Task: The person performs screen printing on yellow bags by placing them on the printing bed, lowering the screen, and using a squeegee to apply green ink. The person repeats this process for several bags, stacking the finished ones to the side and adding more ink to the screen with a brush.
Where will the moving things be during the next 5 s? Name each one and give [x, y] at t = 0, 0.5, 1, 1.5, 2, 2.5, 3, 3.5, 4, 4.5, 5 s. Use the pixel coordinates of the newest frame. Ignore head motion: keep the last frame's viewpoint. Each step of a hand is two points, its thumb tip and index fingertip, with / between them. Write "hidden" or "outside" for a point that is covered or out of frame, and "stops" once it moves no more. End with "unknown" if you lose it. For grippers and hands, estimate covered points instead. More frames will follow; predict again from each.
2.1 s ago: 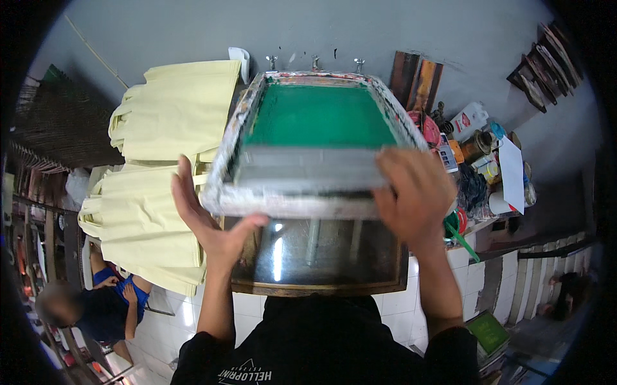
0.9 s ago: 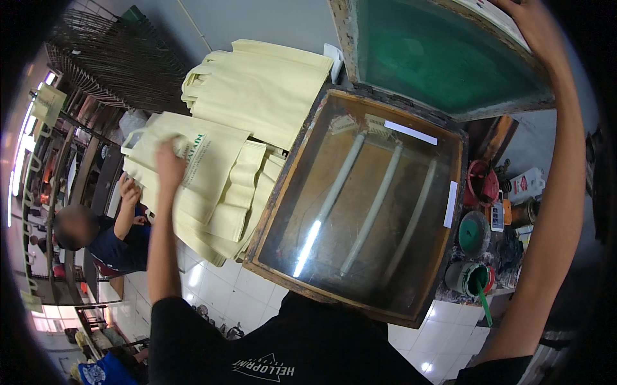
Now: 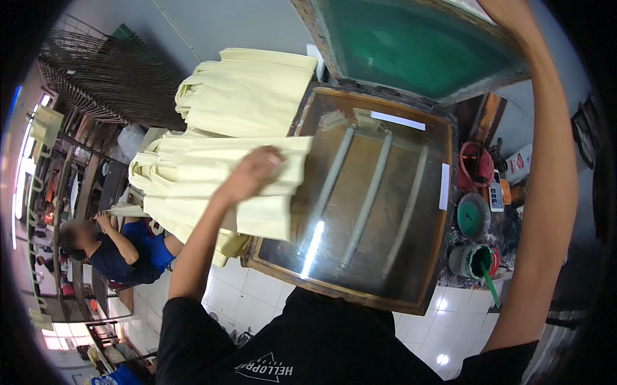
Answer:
green screen printing frame: [410, 43] [404, 43] [407, 47] [407, 48] [390, 111] [377, 169] [377, 167] [375, 171] [377, 165] stops
metal squeegee: hidden hidden hidden hidden [404, 61] [364, 217] [358, 235] [365, 165] [378, 99] [375, 123] [365, 193]
yellow tote bag: [231, 185] [345, 181] [360, 174] [359, 173] [302, 155] stops
left hand: [275, 166]/[277, 158] [415, 186]/[412, 152] [437, 173]/[423, 138] [440, 172]/[424, 136] [373, 158]/[387, 148] [335, 239]/[344, 247] [335, 239]/[342, 248] [333, 242]/[340, 256] [350, 169]/[351, 175] [360, 119]/[356, 114] [344, 190]/[340, 183]
right hand: outside outside outside outside [447, 97]/[462, 96] [390, 229]/[394, 219] [385, 246]/[389, 239] [389, 175]/[392, 170] [393, 106]/[408, 107] [384, 131]/[408, 131] [375, 203]/[400, 199]

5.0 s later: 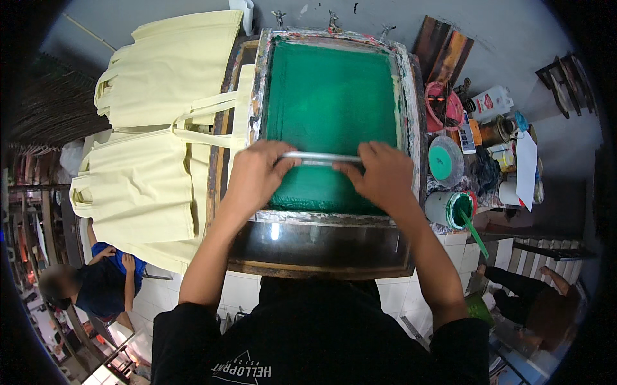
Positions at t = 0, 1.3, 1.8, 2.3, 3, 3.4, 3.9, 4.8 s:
green screen printing frame: [333, 123] outside outside outside outside outside outside [333, 132]
metal squeegee: [323, 159] hidden hidden hidden hidden hidden hidden [330, 196]
yellow tote bag: [241, 116] [321, 132] [156, 152] [104, 175] [104, 175] [104, 175] [104, 175] hidden
left hand: [297, 161]/[291, 152] [249, 140]/[230, 131] [77, 158]/[70, 156] [198, 216]/[188, 211] [197, 203]/[191, 198] [201, 219]/[182, 202] [179, 216]/[166, 208] [291, 225]/[307, 219]

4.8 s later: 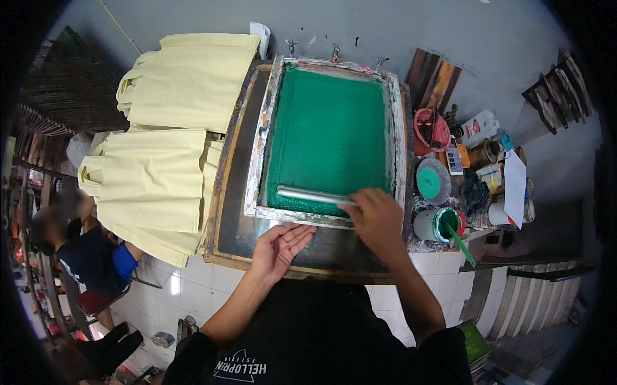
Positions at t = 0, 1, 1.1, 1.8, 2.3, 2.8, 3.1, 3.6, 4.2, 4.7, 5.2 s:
metal squeegee: [323, 197] [329, 209] stops
bundle of yellow tote bags: [149, 181] [149, 181] [149, 181] [102, 199] [46, 217] hidden hidden [57, 202] [55, 201] [61, 201] [81, 181]
left hand: [287, 226]/[302, 223] [140, 238]/[154, 232] [148, 234]/[164, 229] [138, 236]/[139, 225] [89, 240]/[87, 235] [45, 250]/[39, 237] [48, 224]/[49, 215] unknown
right hand: [349, 207]/[356, 200] [215, 172]/[225, 160] [201, 163]/[218, 158] [212, 123]/[196, 151] [120, 151]/[125, 156] [62, 139]/[67, 109] [77, 103]/[93, 88] [85, 130]/[104, 91] [96, 137]/[114, 120] [95, 134]/[119, 124] [117, 82]/[142, 89]

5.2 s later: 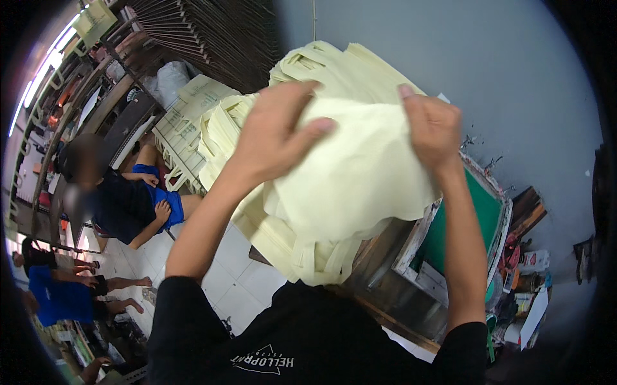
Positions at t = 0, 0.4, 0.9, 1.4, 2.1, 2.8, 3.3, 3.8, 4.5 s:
bundle of yellow tote bags: [347, 173] [364, 123] [284, 125] [287, 191] [313, 192] stops
white jar of green ink: [484, 326] [484, 326] [484, 326] [484, 326] [484, 326] [480, 332] [476, 313] [470, 300] [476, 278]
green ink spatula: [491, 342] [491, 342] [491, 342] [491, 342] [491, 342] [487, 353] [505, 328] [509, 337] [489, 306]
left hand: [321, 111]/[302, 116] [271, 86]/[315, 87] [235, 134]/[248, 120] [265, 213]/[243, 201] [398, 294]/[400, 294] [448, 305]/[448, 297] [454, 331]/[499, 288] [449, 310]/[490, 275] [455, 287]/[489, 256]
right hand: [406, 92]/[415, 120] [444, 50]/[453, 77] [382, 66]/[394, 64] [359, 171]/[370, 162] [488, 330]/[482, 332] [474, 328]/[487, 335] [477, 347]/[518, 306] [495, 352]/[511, 343] [502, 310]/[494, 309]

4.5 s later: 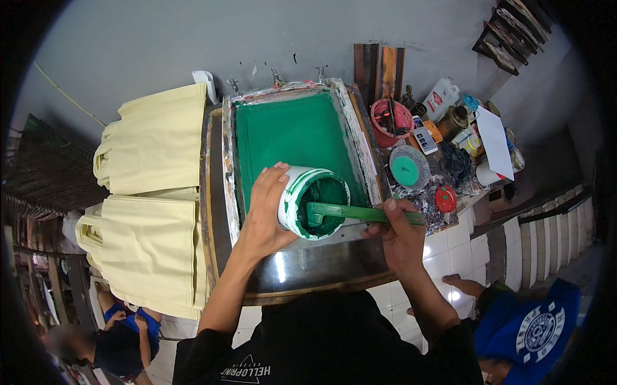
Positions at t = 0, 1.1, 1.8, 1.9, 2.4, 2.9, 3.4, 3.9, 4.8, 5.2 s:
green screen printing frame: [297, 154] [297, 154] [297, 154] [297, 154] [297, 154] [297, 154] [297, 154] [297, 154] [289, 57] [284, 41]
metal squeegee: [292, 227] [292, 227] [292, 227] [292, 227] [292, 227] [292, 227] [292, 227] [280, 243] outside outside
yellow tote bag: [143, 252] [143, 252] [143, 252] [143, 252] [143, 252] [143, 252] [143, 252] [143, 252] [149, 248] [158, 238]
white jar of green ink: [313, 202] [233, 151] [194, 186] [210, 176] [338, 174] [436, 206] [434, 211] [429, 211] stops
green ink spatula: [366, 214] [342, 125] [306, 133] [327, 139] [398, 142] [469, 216] [457, 220] [445, 219] stops
left hand: [309, 225]/[290, 175] [242, 184]/[206, 138] [223, 211]/[167, 179] [234, 204]/[181, 168] [342, 209]/[308, 145] [380, 243]/[378, 174] [218, 273]/[194, 251] [260, 255]/[225, 226] [197, 236]/[188, 232] [203, 208]/[206, 202]
right hand: [394, 201]/[383, 208] [342, 132]/[342, 127] [311, 141]/[310, 136] [337, 132]/[336, 133] [375, 149]/[387, 126] [415, 219]/[438, 203] [418, 218]/[436, 214] [331, 241]/[329, 222] [348, 0]/outside outside

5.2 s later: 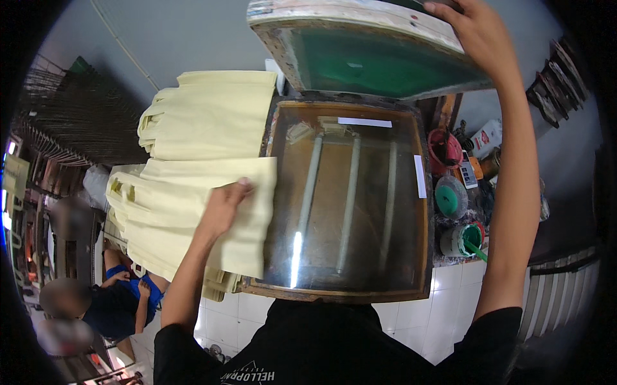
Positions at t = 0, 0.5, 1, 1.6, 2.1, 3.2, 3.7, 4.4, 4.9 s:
green screen printing frame: [371, 53] [360, 41] [365, 40] [366, 43] [358, 162] [353, 170] [353, 170] [360, 165] [368, 62]
metal squeegee: [424, 5] hidden hidden hidden [368, 79] [344, 137] [344, 207] [349, 231] [363, 7]
yellow tote bag: [198, 212] [320, 189] [345, 176] [344, 175] [281, 157] [281, 157] [281, 157] [281, 157] [345, 175]
left hand: [255, 193]/[257, 187] [386, 175]/[373, 146] [409, 165]/[388, 134] [413, 162]/[390, 131] [317, 239]/[328, 236] [328, 131]/[325, 124] [322, 202]/[322, 194] [310, 248]/[261, 197] [283, 190]/[262, 171]
right hand: [433, 5]/[444, 9] outside outside outside [413, 98]/[423, 97] [355, 139]/[372, 133] [355, 207]/[376, 200] [387, 231]/[387, 216] [411, 8]/[426, 16]

